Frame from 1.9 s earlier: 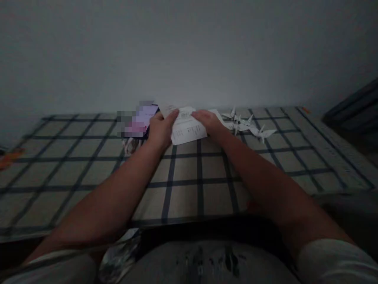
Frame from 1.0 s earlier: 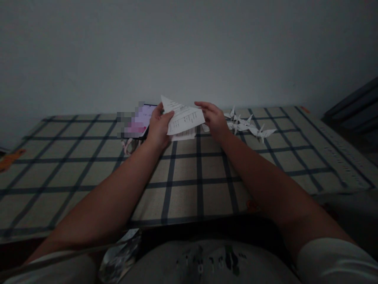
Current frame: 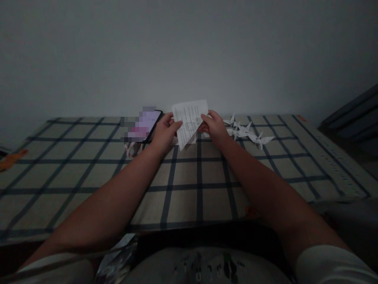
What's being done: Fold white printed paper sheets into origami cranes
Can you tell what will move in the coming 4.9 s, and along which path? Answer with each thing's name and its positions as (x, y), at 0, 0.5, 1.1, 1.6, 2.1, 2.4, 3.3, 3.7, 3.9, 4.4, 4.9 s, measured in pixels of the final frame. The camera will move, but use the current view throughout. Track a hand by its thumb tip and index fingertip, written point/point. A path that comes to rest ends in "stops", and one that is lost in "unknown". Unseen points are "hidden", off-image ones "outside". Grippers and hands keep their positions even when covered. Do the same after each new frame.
white printed paper sheet: (189, 121) (187, 129) (184, 117) (189, 127) (189, 131) stops
left hand: (183, 122)/(181, 115) (176, 125)/(179, 121) (182, 120)/(169, 105) (187, 122)/(175, 106) (183, 119)/(181, 119) (183, 118)/(180, 119) (177, 114)/(177, 115) (183, 118)/(183, 119) (183, 118)/(182, 119) (180, 117)/(173, 112) (185, 121)/(183, 123)
right hand: (201, 114)/(202, 114) (203, 121)/(201, 118) (195, 117)/(192, 119) (195, 119)/(193, 117) (192, 120)/(192, 121) (191, 122)/(190, 122) (191, 123)/(191, 123) (190, 123)/(190, 124) (190, 122)/(191, 124) (191, 122)/(192, 124) (192, 122)/(192, 121)

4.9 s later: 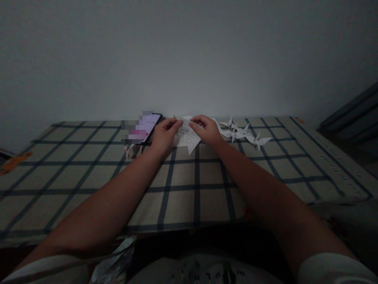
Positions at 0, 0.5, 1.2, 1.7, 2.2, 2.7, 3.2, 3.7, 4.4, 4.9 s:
white printed paper sheet: (188, 135) (188, 137) (188, 139) (186, 138) (184, 134) (185, 134) (182, 134) (181, 136) (180, 134) (183, 134)
left hand: (183, 123)/(181, 126) (183, 125)/(179, 123) (184, 123)/(182, 124) (183, 123)/(182, 125) (180, 120)/(176, 118) (183, 123)/(181, 121) (182, 122)/(179, 120) (185, 124)/(182, 121) (182, 122)/(179, 120) (173, 116)/(172, 120)
right hand: (189, 124)/(190, 123) (189, 125)/(188, 125) (188, 126)/(186, 128) (186, 127)/(185, 129) (188, 125)/(186, 125) (188, 124)/(187, 125) (187, 125)/(188, 128) (187, 126)/(186, 127) (187, 126)/(188, 128) (191, 125)/(195, 128)

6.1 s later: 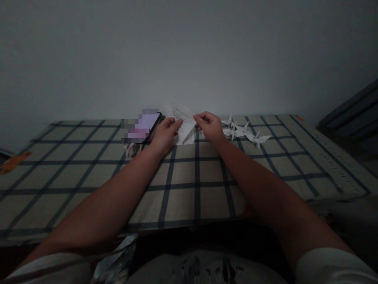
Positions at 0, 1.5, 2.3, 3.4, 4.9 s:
white printed paper sheet: (185, 123) (192, 132) (185, 126) (184, 130) (183, 127)
left hand: (183, 120)/(180, 123) (185, 122)/(190, 124) (181, 123)/(187, 121) (185, 125)/(184, 123) (174, 117)/(176, 118)
right hand: (194, 116)/(194, 120) (196, 113)/(200, 115) (198, 112)/(200, 114) (188, 123)/(189, 125) (192, 118)/(192, 119)

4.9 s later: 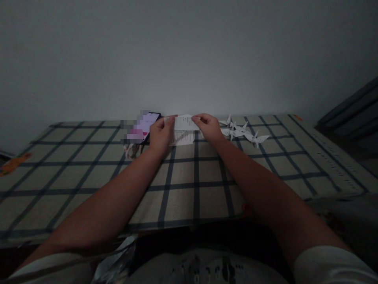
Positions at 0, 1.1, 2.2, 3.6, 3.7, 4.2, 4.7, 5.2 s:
white printed paper sheet: (182, 128) (182, 128) (179, 127) (186, 148) (186, 148) (187, 149) (186, 151) (184, 148)
left hand: (174, 118)/(176, 118) (177, 120)/(175, 122) (161, 112)/(174, 120) (187, 128)/(185, 129) (187, 129)/(185, 129) (186, 129)/(186, 131) (186, 131)/(185, 134) (185, 128)/(184, 129)
right hand: (192, 118)/(191, 119) (195, 117)/(194, 121) (197, 115)/(196, 116) (188, 125)/(187, 117) (188, 126)/(186, 118) (187, 128)/(184, 120) (188, 131)/(182, 125) (186, 130)/(185, 118)

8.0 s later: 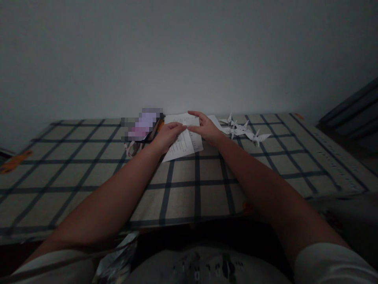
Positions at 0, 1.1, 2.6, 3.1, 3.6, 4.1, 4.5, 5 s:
white printed paper sheet: (185, 142) (186, 141) (186, 137) stops

